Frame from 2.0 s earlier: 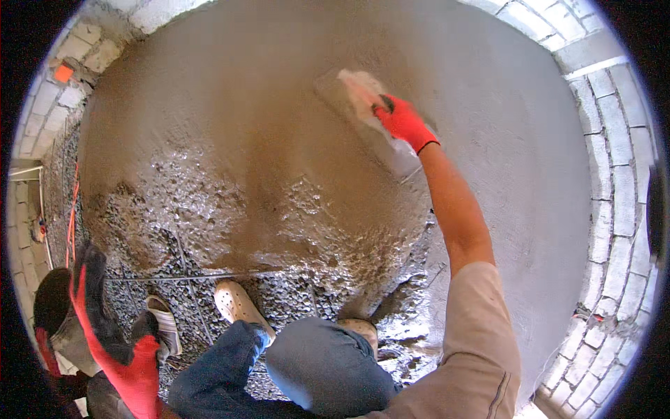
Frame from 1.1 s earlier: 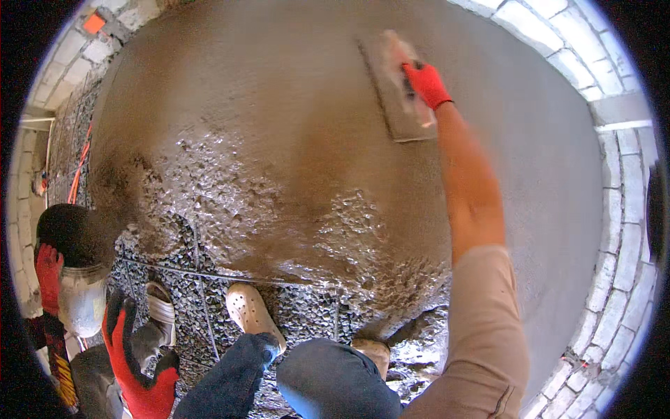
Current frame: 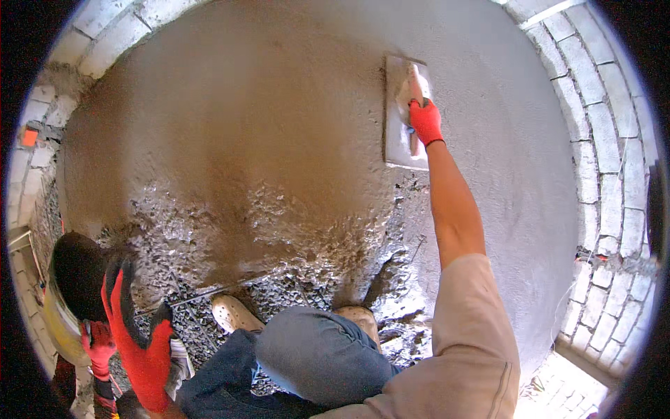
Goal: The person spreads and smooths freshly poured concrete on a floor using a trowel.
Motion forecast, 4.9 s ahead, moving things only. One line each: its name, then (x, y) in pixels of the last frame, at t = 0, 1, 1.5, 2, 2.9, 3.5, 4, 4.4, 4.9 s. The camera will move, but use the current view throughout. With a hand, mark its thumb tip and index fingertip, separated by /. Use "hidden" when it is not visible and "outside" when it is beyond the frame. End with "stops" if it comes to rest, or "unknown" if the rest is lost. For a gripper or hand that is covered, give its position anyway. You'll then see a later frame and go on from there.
rectangular concrete trowel with wooden handle: (408, 112) (373, 207) (412, 138) (378, 110) (390, 143) (346, 140) (281, 95) (299, 72) (322, 68)
left hand: (159, 328)/(121, 277) (164, 307)/(130, 257) (162, 314)/(126, 264) unknown
right hand: (413, 100)/(420, 102) (384, 220)/(377, 199) (419, 132)/(421, 127) (383, 91)/(386, 90) (397, 133)/(399, 129) (352, 129)/(364, 107) (279, 83)/(293, 63) (296, 57)/(312, 43) (319, 53)/(336, 40)

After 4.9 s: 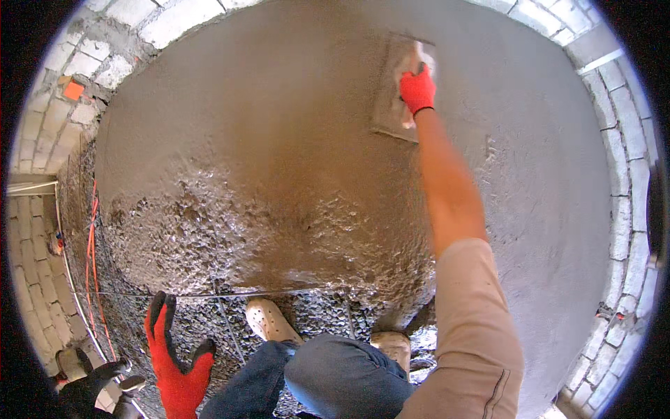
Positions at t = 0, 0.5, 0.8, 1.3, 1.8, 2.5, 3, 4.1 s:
rectangular concrete trowel with wooden handle: (406, 88) (419, 101) (465, 140) (494, 206) (476, 127) (459, 154) (482, 129) (457, 239)
left hand: (202, 353)/(167, 304) (212, 345)/(181, 291) (215, 340)/(184, 283) (226, 323)/(201, 263) (227, 330)/(203, 276) (242, 325)/(218, 267) (226, 337)/(197, 286) (237, 313)/(215, 252)
right hand: (406, 72)/(422, 63) (421, 88)/(437, 79) (473, 129)/(489, 123) (503, 201)/(509, 195) (482, 113)/(482, 114) (469, 145)/(467, 141) (489, 117)/(488, 119) (467, 256)/(466, 236)

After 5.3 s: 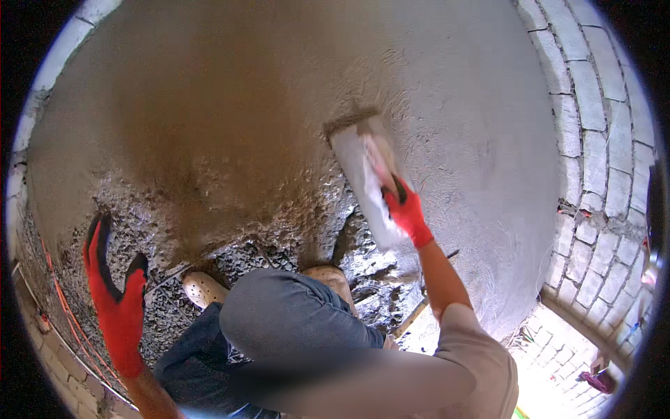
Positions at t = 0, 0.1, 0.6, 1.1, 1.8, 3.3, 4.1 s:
rectangular concrete trowel with wooden handle: (374, 180) (387, 189) (381, 185) (391, 182) (417, 170) (370, 180) (372, 164)
left hand: (131, 273)/(100, 223) (134, 268)/(105, 219) (133, 265)/(105, 213) (134, 263)/(105, 215) (138, 263)/(111, 220) (146, 272)/(131, 220) (157, 267)/(136, 216)
right hand: (386, 191)/(393, 172) (395, 197)/(401, 183) (390, 194)/(396, 179) (395, 191)/(400, 177) (423, 169)/(428, 160) (381, 194)/(382, 173) (381, 175)/(386, 160)

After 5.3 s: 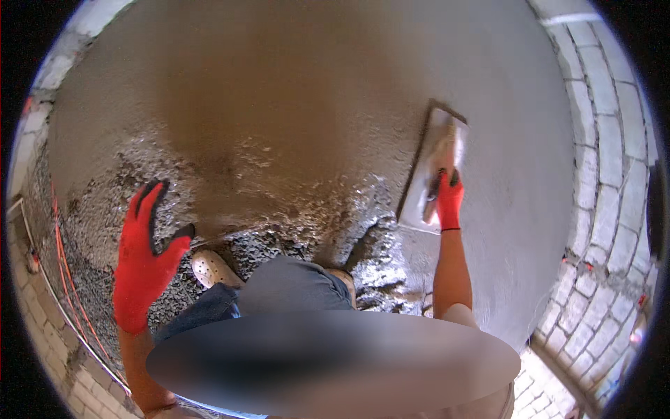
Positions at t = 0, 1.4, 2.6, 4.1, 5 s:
rectangular concrete trowel with wooden handle: (437, 171) (300, 85) (526, 409) (414, 305) (392, 32)
left hand: (174, 242)/(158, 186) (204, 264)/(181, 215) (126, 413)/(128, 405) (91, 373)/(90, 363) (97, 335)/(90, 329)
right hand: (439, 169)/(444, 163) (316, 82)/(316, 61) (545, 415)/(562, 382) (419, 322)/(440, 263) (402, 25)/(405, 27)

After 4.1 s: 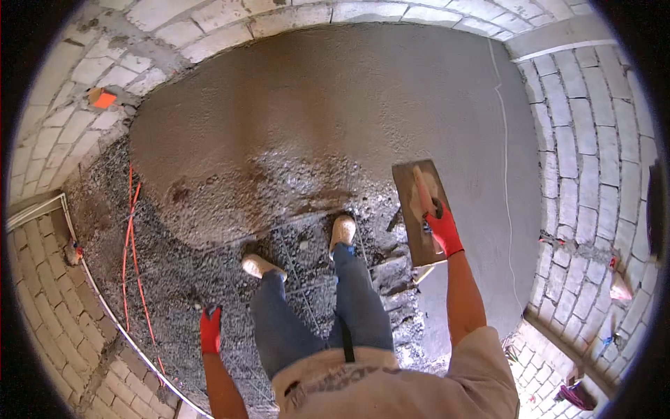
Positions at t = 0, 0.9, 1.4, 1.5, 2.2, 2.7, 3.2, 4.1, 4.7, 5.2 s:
rectangular concrete trowel with wooden handle: (424, 212) (406, 96) (383, 73) (374, 70) (342, 66) (305, 89) (325, 76) (366, 72) (309, 76) (357, 73)
left hand: (215, 310)/(210, 305) (190, 298)/(180, 295) (201, 331)/(195, 328) (203, 334)/(197, 331) (226, 354)/(222, 355) (202, 326)/(193, 326) (205, 303)/(193, 305) (220, 333)/(212, 339) (236, 366)/(229, 364) (222, 345)/(215, 350)
right hand: (426, 215)/(430, 199) (412, 92)/(414, 92) (386, 68)/(390, 68) (376, 65)/(380, 64) (344, 58)/(348, 57) (303, 81)/(303, 73) (328, 68)/(334, 63) (366, 65)/(372, 66) (311, 67)/(315, 62) (357, 67)/(364, 66)

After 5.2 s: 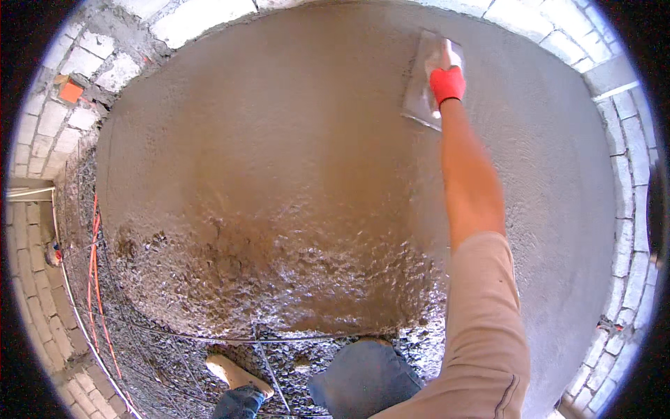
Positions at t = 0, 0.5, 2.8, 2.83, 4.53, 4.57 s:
rectangular concrete trowel with wooden handle: (434, 81) (449, 119) (411, 139) (402, 138) (174, 220) (174, 223)
left hand: outside (117, 367)/(95, 347) (142, 358)/(122, 326) (143, 362)/(123, 329) (173, 395)/(145, 363) (174, 390)/(147, 358)
right hand: (437, 69)/(445, 71) (459, 111)/(466, 106) (420, 135)/(426, 123) (412, 132)/(418, 120) (171, 211)/(171, 192) (171, 216)/(170, 198)

